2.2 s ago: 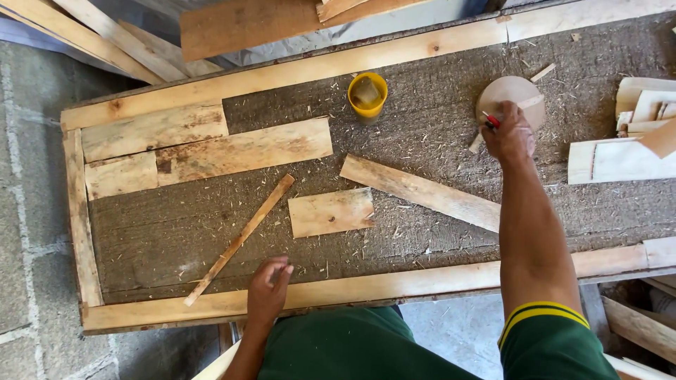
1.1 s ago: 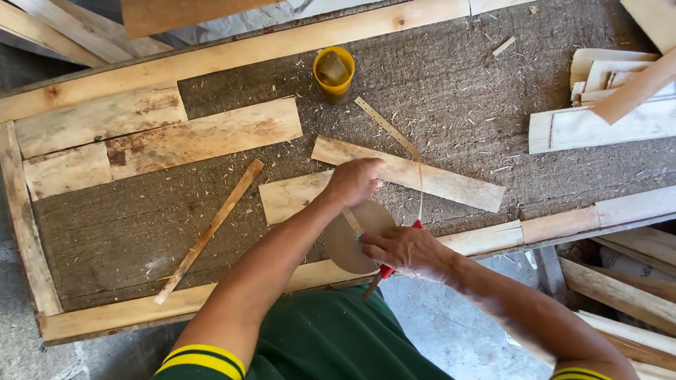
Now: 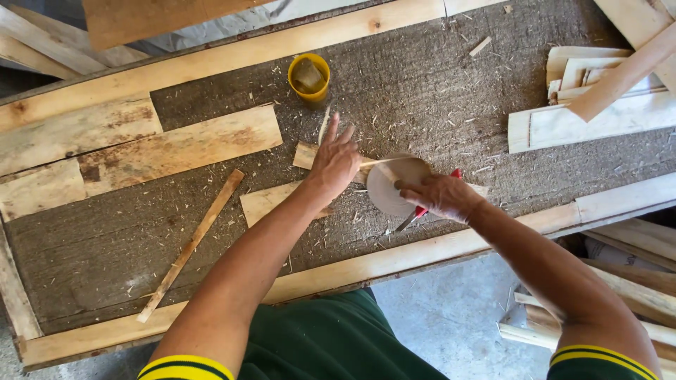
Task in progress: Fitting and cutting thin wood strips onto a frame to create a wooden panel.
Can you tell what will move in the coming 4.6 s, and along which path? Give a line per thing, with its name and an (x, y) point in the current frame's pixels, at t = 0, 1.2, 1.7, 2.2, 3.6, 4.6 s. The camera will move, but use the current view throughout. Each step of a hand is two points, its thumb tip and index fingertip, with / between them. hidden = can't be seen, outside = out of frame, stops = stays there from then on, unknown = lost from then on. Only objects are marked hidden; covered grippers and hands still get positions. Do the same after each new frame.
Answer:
red utility knife: (420, 211) (396, 212) (375, 210) (364, 205) (363, 204) (382, 45)
long narrow wood strip: (192, 245) (192, 245) (192, 245) (192, 245) (203, 216) (319, 155)
short piece of brown paper tape: hidden hidden hidden (339, 188) (308, 207) (308, 207)
left hand: (356, 161)/(354, 167) (363, 196)/(375, 168) (360, 204)/(372, 181) (346, 196)/(345, 172) (223, 193)/(231, 187) (242, 231)/(225, 228)
right hand: (425, 193)/(401, 197) (402, 221)/(402, 206) (388, 219)/(381, 207) (368, 213)/(374, 207) (358, 211)/(360, 206) (361, 39)/(356, 39)

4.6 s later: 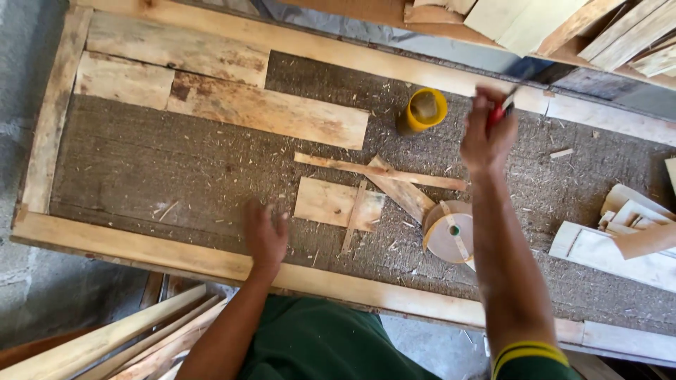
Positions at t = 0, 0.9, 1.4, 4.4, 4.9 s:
red utility knife: (500, 110) (572, 69) (531, 265) hidden hidden
left hand: (285, 215)/(271, 206) (275, 222)/(251, 205) (274, 231)/(252, 217) unknown
right hand: (484, 97)/(477, 94) (565, 53)/(580, 39) (520, 243)/(522, 238) unknown

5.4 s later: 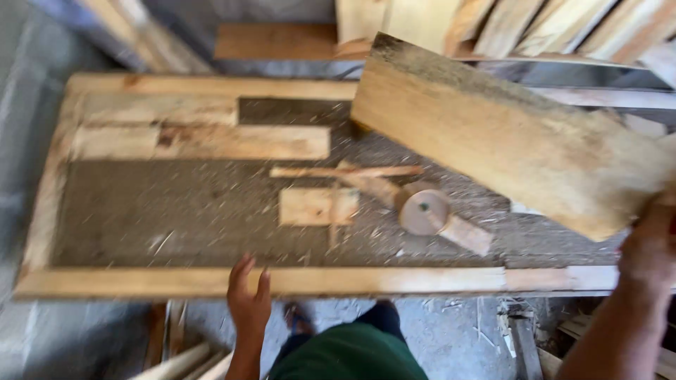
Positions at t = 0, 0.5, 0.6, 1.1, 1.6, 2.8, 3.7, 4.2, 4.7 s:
red utility knife: hidden (404, 215) (380, 211) (273, 194) (248, 167) (251, 163) (260, 164) stops
wide veneer sheet with dark edge: (507, 137) (281, 225) (263, 231) (175, 211) (158, 175) (154, 171) stops
left hand: (266, 272)/(253, 259) (171, 260)/(174, 255) (154, 274)/(155, 268) (75, 257)/(78, 251) (71, 207)/(70, 201) (75, 204)/(71, 195) (65, 203)/(66, 198) (71, 205)/(69, 194) (64, 204)/(66, 192)
right hand: (636, 204)/(627, 207) (385, 213)/(389, 210) (362, 212)/(366, 208) (257, 202)/(270, 183) (235, 173)/(248, 158) (240, 166)/(247, 163) (249, 169)/(254, 166) stops

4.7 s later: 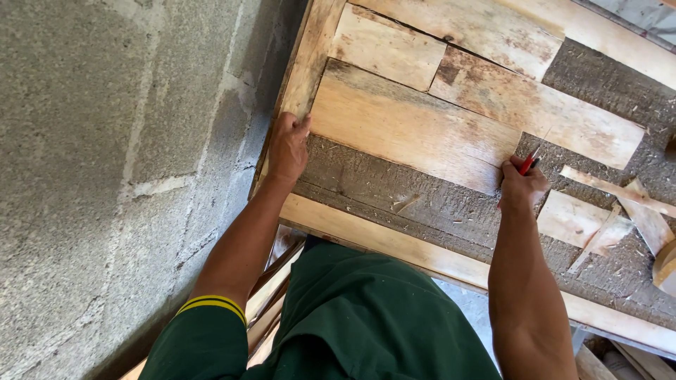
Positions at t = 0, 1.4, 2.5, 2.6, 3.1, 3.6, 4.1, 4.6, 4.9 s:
red utility knife: (528, 164) (527, 166) (529, 163) (528, 162) (534, 169) (584, 263) (570, 250) (592, 212) (595, 200)
left hand: (305, 129)/(313, 114) (310, 130)/(313, 114) (311, 116)/(299, 114) (310, 116)/(299, 115) (309, 113)/(300, 111) (320, 106)/(312, 107) (462, 181)/(480, 166) (462, 178)/(481, 162) (476, 175)/(485, 165)
right hand: (506, 161)/(513, 159) (506, 164)/(512, 160) (503, 161)/(509, 157) (503, 160)/(510, 157) (510, 164)/(514, 160) (566, 250)/(570, 249) (561, 253)/(578, 240) (591, 212)/(606, 200) (587, 201)/(597, 193)

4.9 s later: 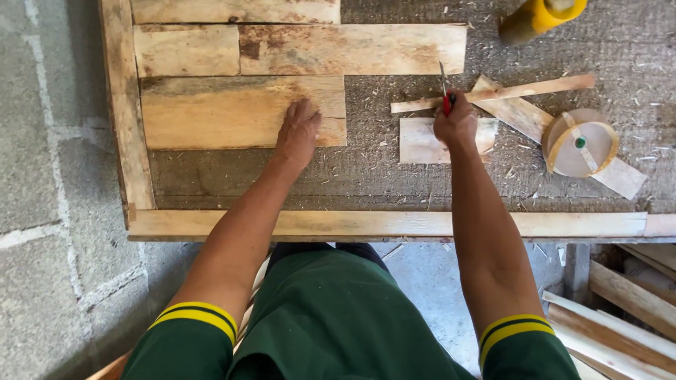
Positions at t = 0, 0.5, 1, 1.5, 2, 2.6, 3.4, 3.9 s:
red utility knife: (448, 101) (430, 111) (397, 118) (360, 112) (344, 168) (326, 190) stops
long narrow wood strip: (492, 94) (494, 91) (466, 118) (347, 168) (329, 169) (331, 162) (333, 156) (332, 154)
left hand: (311, 123)/(319, 111) (307, 131)/(318, 115) (307, 131)/(314, 115) (302, 128)/(314, 113) (300, 130)/(314, 108) (303, 125)/(323, 98) (301, 129)/(322, 90) (298, 125)/(321, 91)
right hand: (441, 106)/(447, 94) (427, 115)/(429, 109) (393, 103)/(407, 112) (346, 116)/(353, 128) (331, 170)/(344, 171) (318, 188)/(328, 177) stops

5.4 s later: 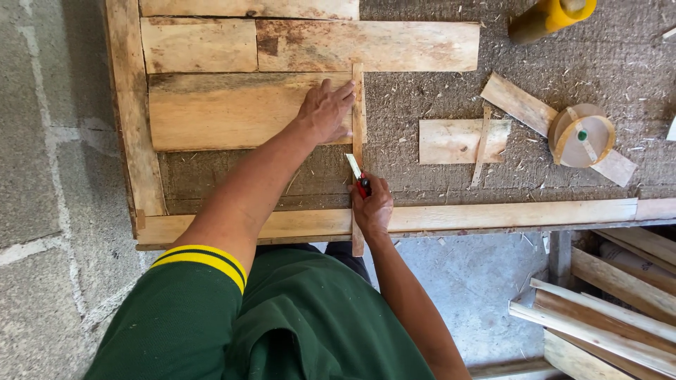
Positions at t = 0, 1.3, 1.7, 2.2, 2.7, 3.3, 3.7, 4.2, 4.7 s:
red utility knife: (362, 186) (369, 99) (367, 100) (366, 110) (367, 137) (367, 170) (377, 136) (370, 101) (370, 100)
left hand: (341, 135)/(348, 93) (352, 145)/(354, 89) (354, 136)/(355, 91) (354, 134)/(358, 87) (350, 142)/(356, 88) (355, 142)/(356, 86) (354, 145)/(357, 88) (354, 142)/(356, 89) (353, 136)/(359, 96)
right hand: (351, 187)/(364, 174) (374, 119)/(376, 95) (371, 119)/(373, 92) (377, 128)/(371, 106) (375, 152)/(370, 133) (374, 184)/(372, 163) (380, 150)/(381, 131) (375, 115)/(376, 94) (377, 110)/(372, 98)

